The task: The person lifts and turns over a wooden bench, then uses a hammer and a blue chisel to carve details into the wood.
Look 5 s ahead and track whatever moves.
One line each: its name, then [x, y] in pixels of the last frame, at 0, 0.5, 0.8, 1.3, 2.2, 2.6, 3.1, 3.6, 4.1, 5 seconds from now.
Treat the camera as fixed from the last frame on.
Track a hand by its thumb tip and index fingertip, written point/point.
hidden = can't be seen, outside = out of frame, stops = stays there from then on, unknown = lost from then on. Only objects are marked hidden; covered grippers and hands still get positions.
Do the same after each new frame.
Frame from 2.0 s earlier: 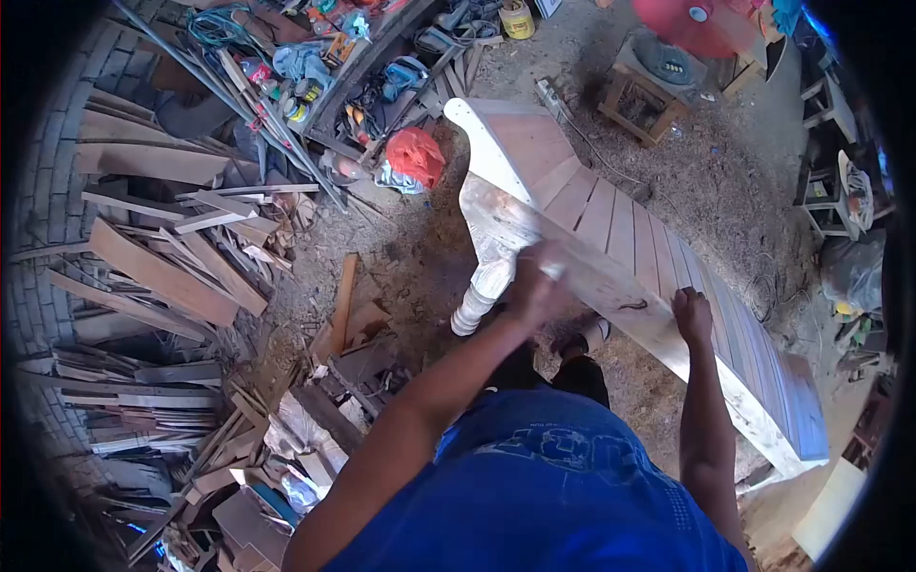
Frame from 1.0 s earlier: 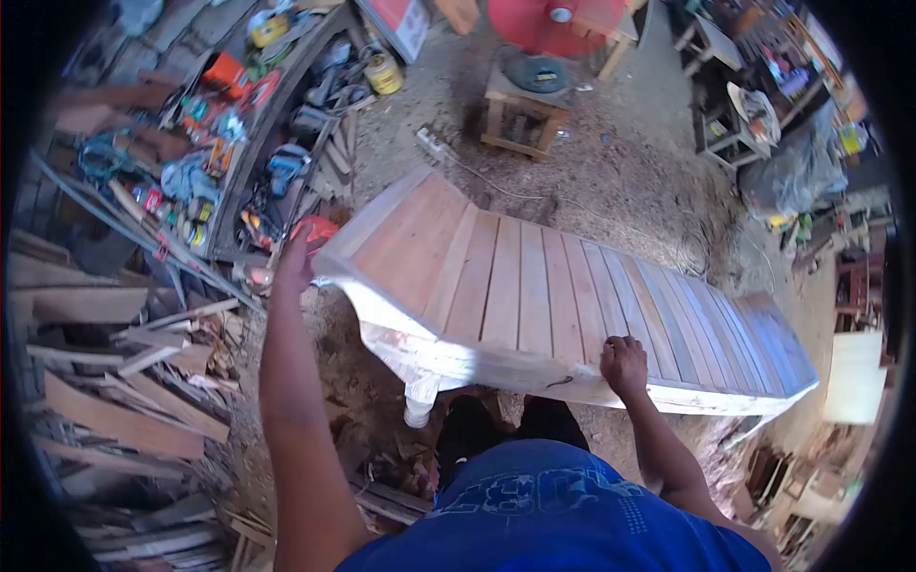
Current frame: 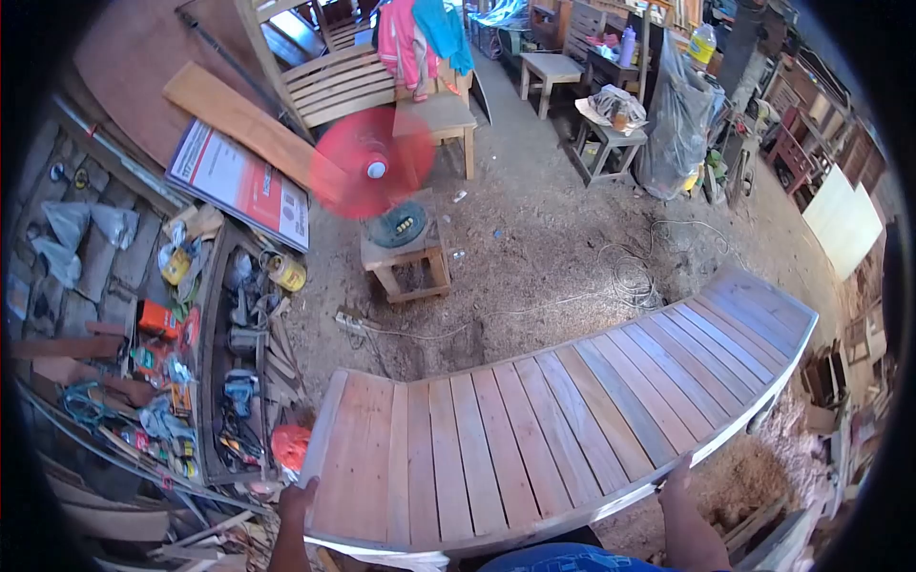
slatted wooden bench: [551, 432] [531, 441] [529, 449] [537, 416] [569, 408] [572, 412] [602, 400] [616, 402] [597, 395] [691, 392]
left hand: [316, 480]/[303, 495] [319, 464]/[314, 476] [333, 444]/[326, 457] [328, 391]/[314, 406] [342, 358]/[330, 372] [387, 367]/[363, 358] [556, 496]/[560, 454] [558, 496]/[560, 455] [555, 495]/[544, 479] [661, 475]/[666, 436]
right hand: [686, 452]/[673, 462] [681, 453]/[672, 469] [683, 458]/[672, 469] [671, 457]/[656, 464] [651, 471]/[639, 463] [652, 465]/[640, 467] [656, 465]/[646, 468] [686, 472]/[664, 470] [694, 463]/[669, 460] [706, 460]/[692, 469]

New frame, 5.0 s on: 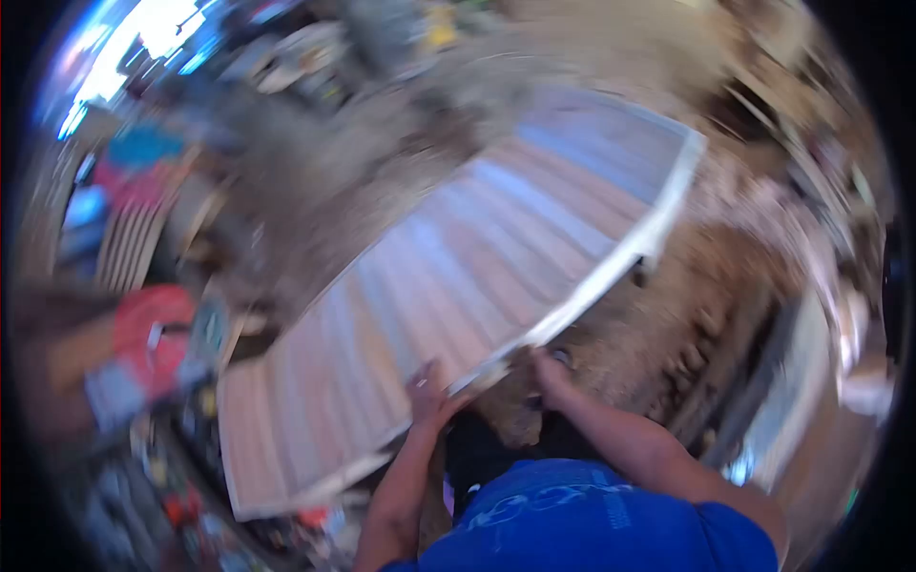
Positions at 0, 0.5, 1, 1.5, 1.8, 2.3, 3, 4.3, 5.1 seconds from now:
slatted wooden bench: [444, 293] [401, 333] [418, 310] [426, 330] [442, 330] [473, 323] [487, 323] [450, 294] [450, 294]
left hand: [470, 399]/[436, 361] [462, 404]/[442, 392] [460, 398]/[429, 367] [489, 399]/[514, 380] [503, 392]/[515, 368] [516, 403]/[523, 380] [524, 409]/[530, 386] [586, 397]/[582, 401] [521, 384]/[521, 392]
right hand: [537, 346]/[527, 364] [585, 297]/[559, 322] [583, 298]/[557, 322] [585, 301]/[562, 332] [592, 317]/[586, 337] [692, 212]/[694, 201] [683, 179]/[688, 194] [707, 298]/[707, 296] [700, 302]/[704, 303]

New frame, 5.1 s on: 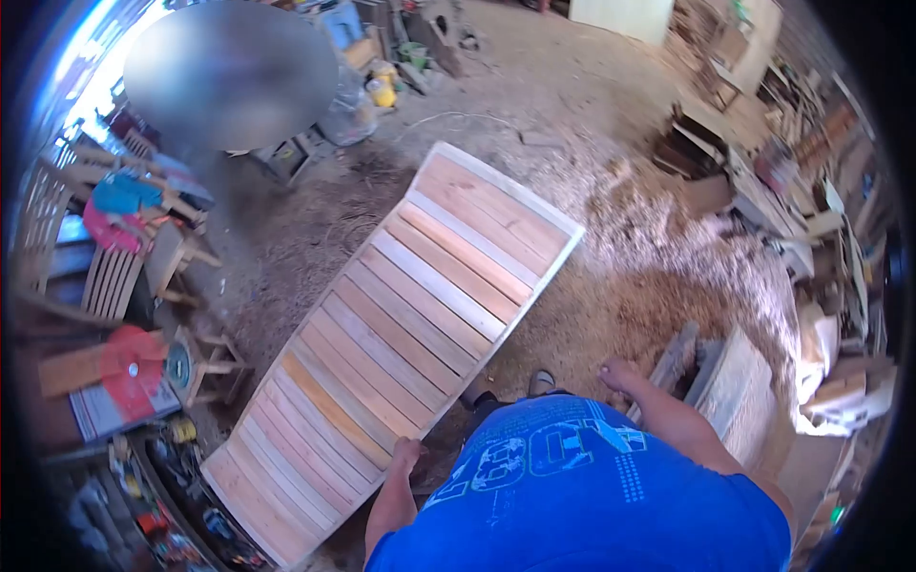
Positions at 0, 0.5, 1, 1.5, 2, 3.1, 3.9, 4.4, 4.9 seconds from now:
left hand: [420, 444]/[422, 449] [438, 398]/[426, 402] [514, 391]/[508, 398] [505, 355]/[493, 359] [495, 339]/[490, 337] [556, 287]/[547, 293] [566, 250]/[559, 258] [579, 240]/[571, 244] [565, 232]/[557, 237]
right hand: [597, 375]/[604, 373] [613, 374]/[617, 369] [659, 333]/[661, 331] [654, 323]/[657, 326] [638, 299]/[639, 299] [673, 225]/[674, 228] [673, 233]/[673, 235] [685, 236]/[686, 241] [695, 194]/[695, 196]

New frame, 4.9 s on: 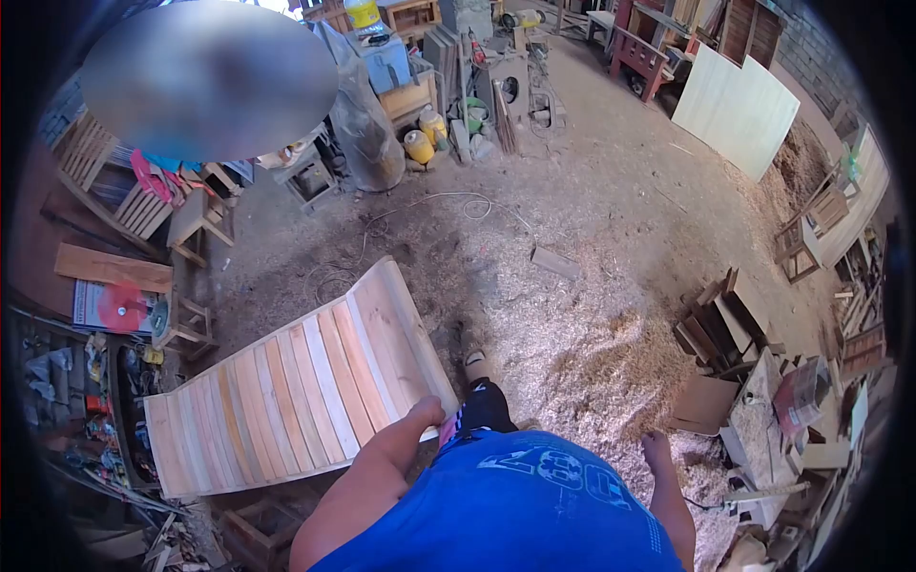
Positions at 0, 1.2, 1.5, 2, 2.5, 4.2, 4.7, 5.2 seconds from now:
left hand: [440, 417]/[435, 415] [417, 359]/[409, 363] [440, 349]/[429, 359] [395, 323]/[394, 331] [373, 304]/[372, 316] [366, 269]/[366, 276] [357, 273]/[358, 278] [344, 249]/[349, 258]
right hand: [642, 437]/[645, 436] [584, 284]/[589, 285] [567, 252]/[572, 252] [530, 223]/[535, 224] [497, 216]/[507, 218] [452, 157]/[459, 159] [395, 153]/[402, 152] [360, 151]/[363, 151]

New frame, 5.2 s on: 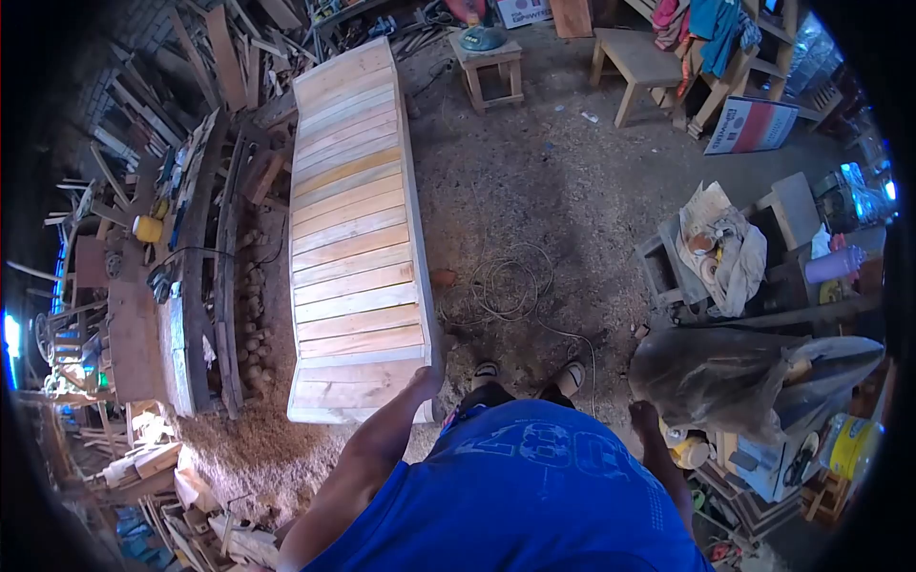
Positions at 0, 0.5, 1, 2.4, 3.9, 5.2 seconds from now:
left hand: [441, 382]/[434, 381] [439, 386]/[438, 388] [414, 340]/[412, 345] [415, 236]/[417, 240] [381, 119]/[380, 126] [356, 52]/[367, 57]
right hand: [630, 406]/[634, 406] [607, 365]/[611, 367] [590, 307]/[596, 310] [516, 131]/[522, 134] [387, 82]/[388, 86] [370, 30]/[373, 34]

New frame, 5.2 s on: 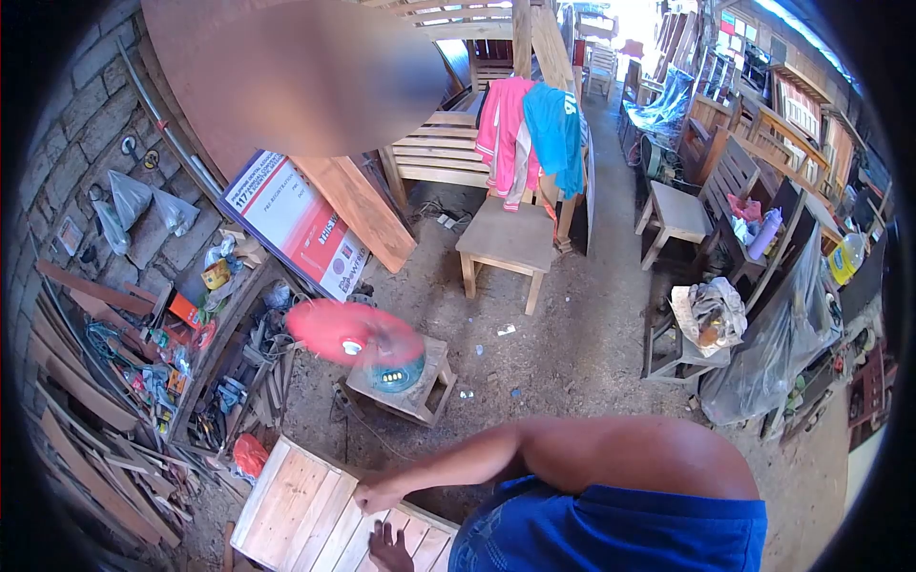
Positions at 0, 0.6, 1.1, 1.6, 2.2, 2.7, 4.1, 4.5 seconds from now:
slatted wooden bench: [343, 532] [343, 532] [343, 532] outside outside outside outside outside
left hand: [367, 539]/[374, 527] [388, 527]/[392, 511] [570, 563]/[565, 549] [576, 569]/[562, 568] outside outside outside outside
right hand: [367, 512]/[368, 509] [380, 520]/[383, 524] [430, 504]/[446, 507] [413, 518]/[419, 525] [410, 515]/[414, 527] [402, 533]/[411, 545] outside outside

